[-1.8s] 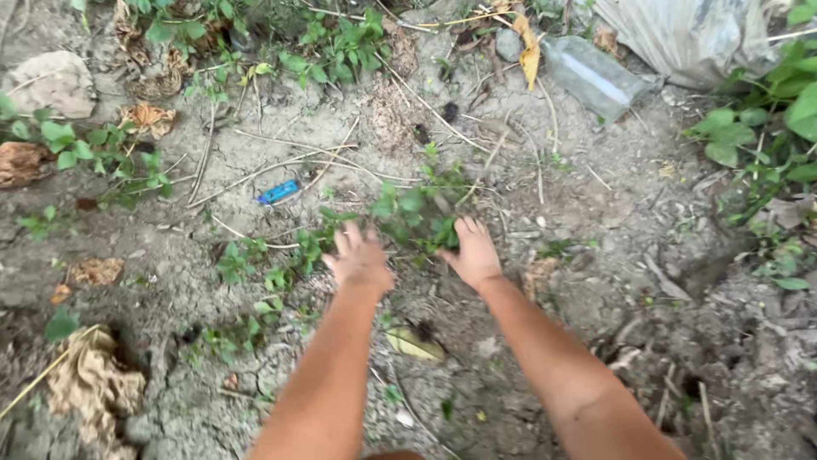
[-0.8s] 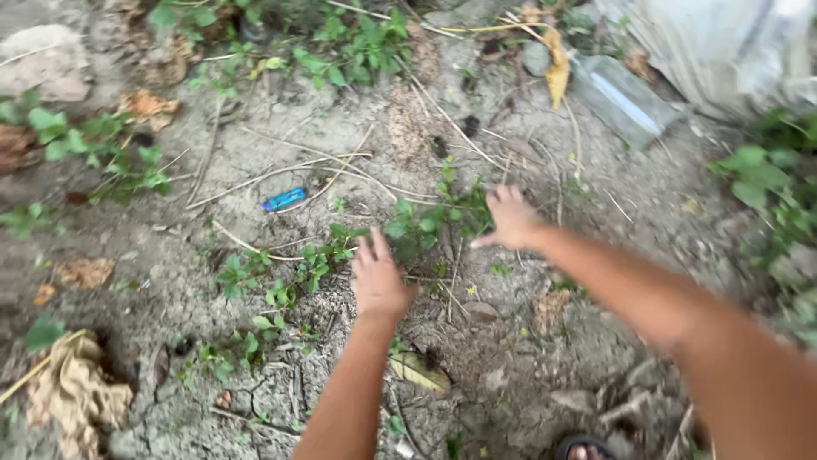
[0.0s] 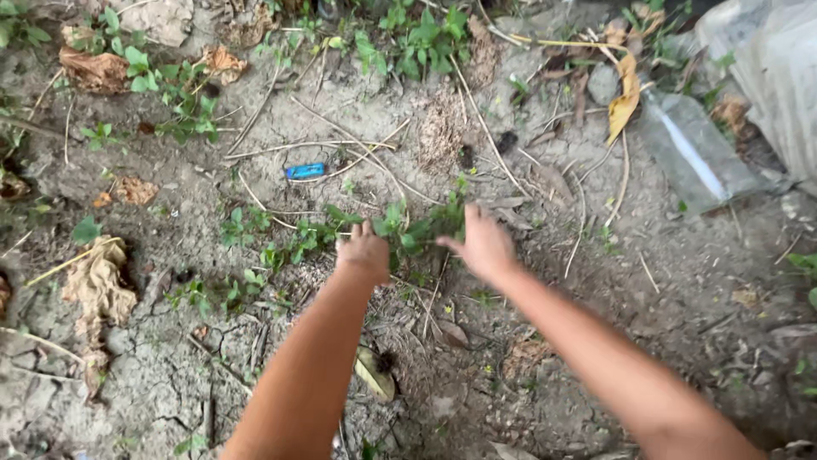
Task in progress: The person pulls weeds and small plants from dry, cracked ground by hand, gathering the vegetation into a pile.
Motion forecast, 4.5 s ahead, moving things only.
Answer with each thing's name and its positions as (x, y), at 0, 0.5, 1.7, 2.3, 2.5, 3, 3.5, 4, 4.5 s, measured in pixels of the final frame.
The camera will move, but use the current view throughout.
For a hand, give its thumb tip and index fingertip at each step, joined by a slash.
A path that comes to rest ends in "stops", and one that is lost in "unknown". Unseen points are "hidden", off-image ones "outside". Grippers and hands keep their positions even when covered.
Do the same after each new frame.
bunch of leafy green weeds: (415, 230) (413, 232) (432, 244) (390, 324) (385, 305) (434, 279) (463, 251) (447, 259) (427, 229)
left hand: (387, 291)/(374, 242) (388, 284)/(392, 230) (367, 316)/(347, 268) (352, 253)/(321, 226) (347, 245)/(316, 234) (326, 267)/(329, 268) (439, 270)/(430, 280) (411, 253)/(405, 231) (429, 229)/(427, 224)
right hand: (438, 244)/(468, 217) (462, 209)/(468, 195) (417, 268)/(420, 264) (390, 342)/(391, 330) (397, 315)/(397, 302) (433, 286)/(425, 274) (485, 260)/(487, 244) (483, 269)/(477, 244) (486, 228)/(486, 216)

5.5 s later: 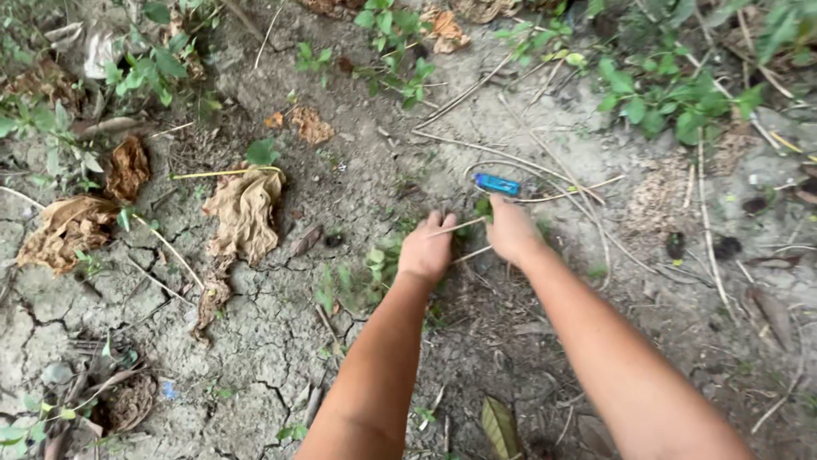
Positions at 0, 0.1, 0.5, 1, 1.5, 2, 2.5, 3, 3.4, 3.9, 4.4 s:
bunch of leafy green weeds: (475, 217) (457, 224) (416, 244) (358, 269) (360, 268) (379, 299) (388, 342) (436, 339) (434, 337) (361, 344) (245, 307)
left hand: (449, 237)/(455, 223) (440, 212)/(442, 212) (402, 203)/(402, 199) (360, 256)/(305, 197) (360, 253)/(308, 195) (357, 258)/(325, 215) (361, 280)/(366, 268) (437, 299)/(431, 303) (432, 305)/(430, 306) (358, 316)/(346, 319) (226, 286)/(231, 285)
right hand: (490, 221)/(495, 208) (472, 235)/(473, 211) (410, 235)/(414, 224) (404, 190)/(429, 163) (430, 226)/(433, 217) (430, 301)/(422, 285) (424, 383)/(415, 362) (467, 372)/(469, 331) (457, 323)/(455, 299) (364, 343)/(366, 323) (227, 323)/(224, 324)

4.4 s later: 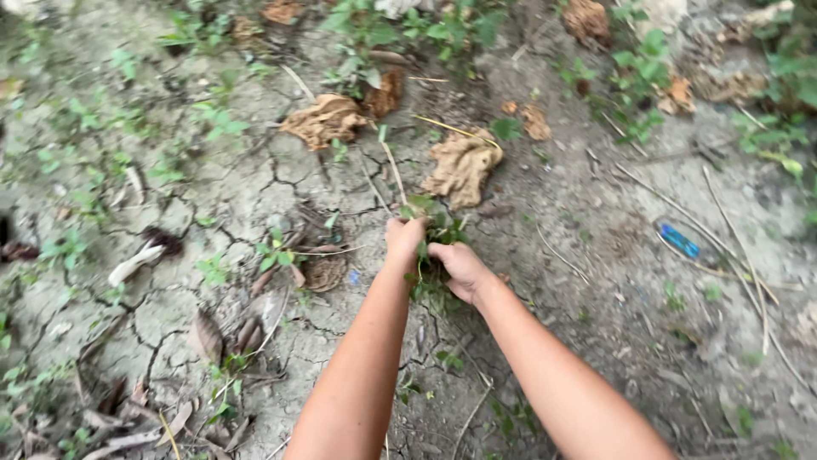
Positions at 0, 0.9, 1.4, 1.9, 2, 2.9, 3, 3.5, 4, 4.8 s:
bunch of leafy green weeds: (434, 243) (420, 175) (422, 247) (352, 252) (333, 253) (336, 303) (320, 313) (271, 286) (350, 275) (142, 438)
crumpled tan dried leaf: (462, 166) (446, 155) (392, 180) (332, 207) (322, 216) (316, 247) (315, 251) (312, 268) hidden hidden
brown dried leaf with pale stalk: (325, 120) (325, 120) (310, 187) (253, 189) (252, 196) (239, 262) (248, 212) (153, 270) (233, 177) (39, 400)
left hand: (426, 220)/(418, 221) (392, 278)/(367, 213) (382, 275)/(383, 263) (254, 380)/(188, 317) (255, 378)/(192, 319) (258, 374)/(197, 320) (259, 372)/(196, 319) (262, 367)/(201, 318) (260, 367)/(226, 325) outside
right hand: (426, 248)/(419, 248) (379, 170)/(419, 133) (406, 244)/(402, 226) (330, 240)/(289, 207) (317, 280)/(286, 233) (308, 296)/(310, 264) (269, 298)/(289, 281) (247, 275)/(236, 257) (321, 248)/(326, 230) (84, 438)/(62, 397)

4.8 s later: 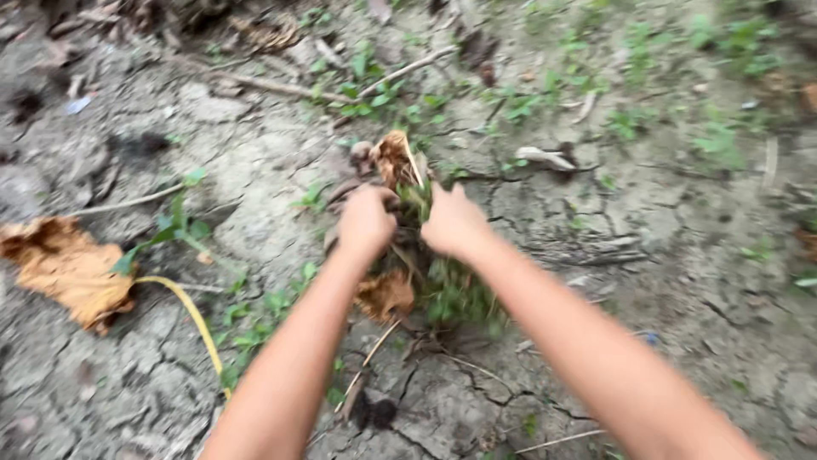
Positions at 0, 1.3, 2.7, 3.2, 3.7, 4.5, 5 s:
bunch of leafy green weeds: (447, 262) (478, 287) (299, 246) (307, 289) outside outside outside
brown dried leaf with pale stalk: (397, 162) (416, 238) (277, 167) (215, 229) outside outside outside
small orange dried leaf: (386, 294) (397, 304) (310, 307) (284, 383) outside outside hidden
sprawling green weed with oval leaves: (268, 326) (268, 326) (268, 326) (268, 326) (268, 326) (268, 326) (291, 355)
left hand: (388, 214)/(392, 199) (400, 282)/(397, 257) (299, 235)/(270, 242) (226, 346)/(208, 350) outside outside (210, 458)/(170, 447)
right hand: (433, 226)/(440, 187) (458, 257)/(452, 239) (286, 213)/(280, 229) (223, 319)/(225, 336) outside (189, 435)/(184, 365) (252, 341)/(267, 311)

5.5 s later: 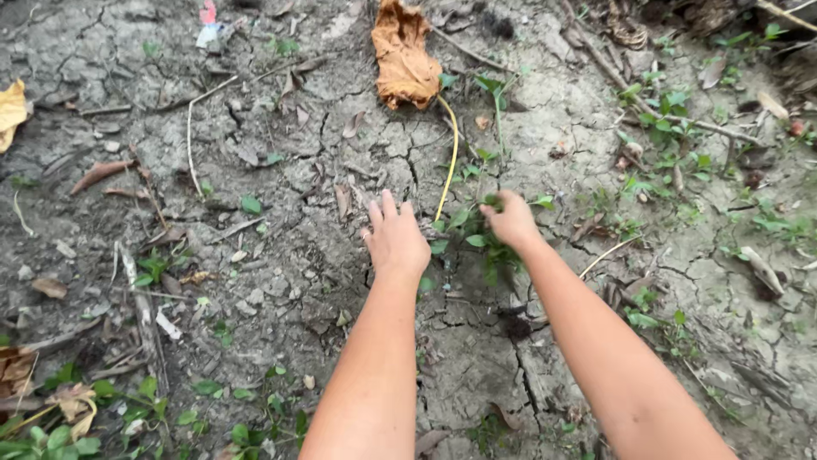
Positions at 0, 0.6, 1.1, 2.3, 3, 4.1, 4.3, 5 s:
sprawling green weed with oval leaves: (485, 233) (469, 208) (497, 215) (540, 197) (579, 246) (11, 413) (45, 400) (45, 400)
left hand: (412, 236)/(405, 209) (414, 241)/(403, 214) (417, 243)/(408, 212) (436, 252)/(427, 218) (431, 250)/(424, 214) outside outside (330, 246)/(299, 211)
right hand: (482, 207)/(490, 202) (471, 241)/(459, 216) (475, 225)/(470, 196) (476, 200)/(487, 206) (540, 252)/(544, 270) (81, 350)/(79, 313) (263, 287)/(265, 260) (477, 219)/(484, 214)

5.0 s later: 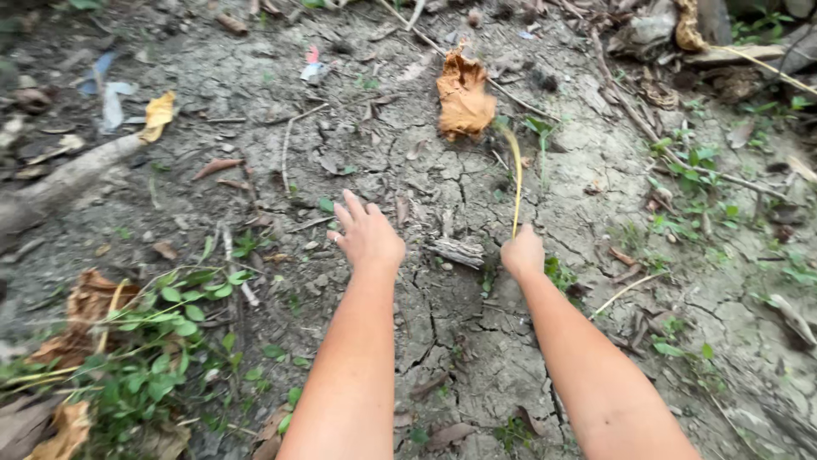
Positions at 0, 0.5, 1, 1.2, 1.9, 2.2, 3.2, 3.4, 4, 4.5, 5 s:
large orange leaf with long yellow stalk: (465, 96) (147, 135) outside outside hidden hidden hidden hidden hidden hidden hidden
small green weed clump: (558, 275) (558, 275) (558, 275) (558, 275) (558, 275) (558, 275) (677, 278) (689, 274) (762, 308) (713, 282) (714, 258)
left hand: (389, 238)/(367, 207) (192, 191)/(135, 165) (212, 255)/(178, 245) (334, 229)/(306, 206) (547, 253)/(545, 224) (557, 286)/(545, 233) (544, 276)/(537, 283) (570, 277)/(556, 285) (632, 290)/(614, 266) (632, 318)/(595, 254) (635, 316)/(596, 253)
right hand: (512, 239)/(518, 236) (316, 232)/(320, 220) (295, 282)/(272, 258) (431, 256)/(413, 233) (711, 250)/(703, 241) (604, 248)/(605, 231) (633, 280)/(629, 257) (634, 268)/(636, 259) (675, 277)/(696, 281) (644, 264)/(654, 270) (641, 239)/(651, 247)

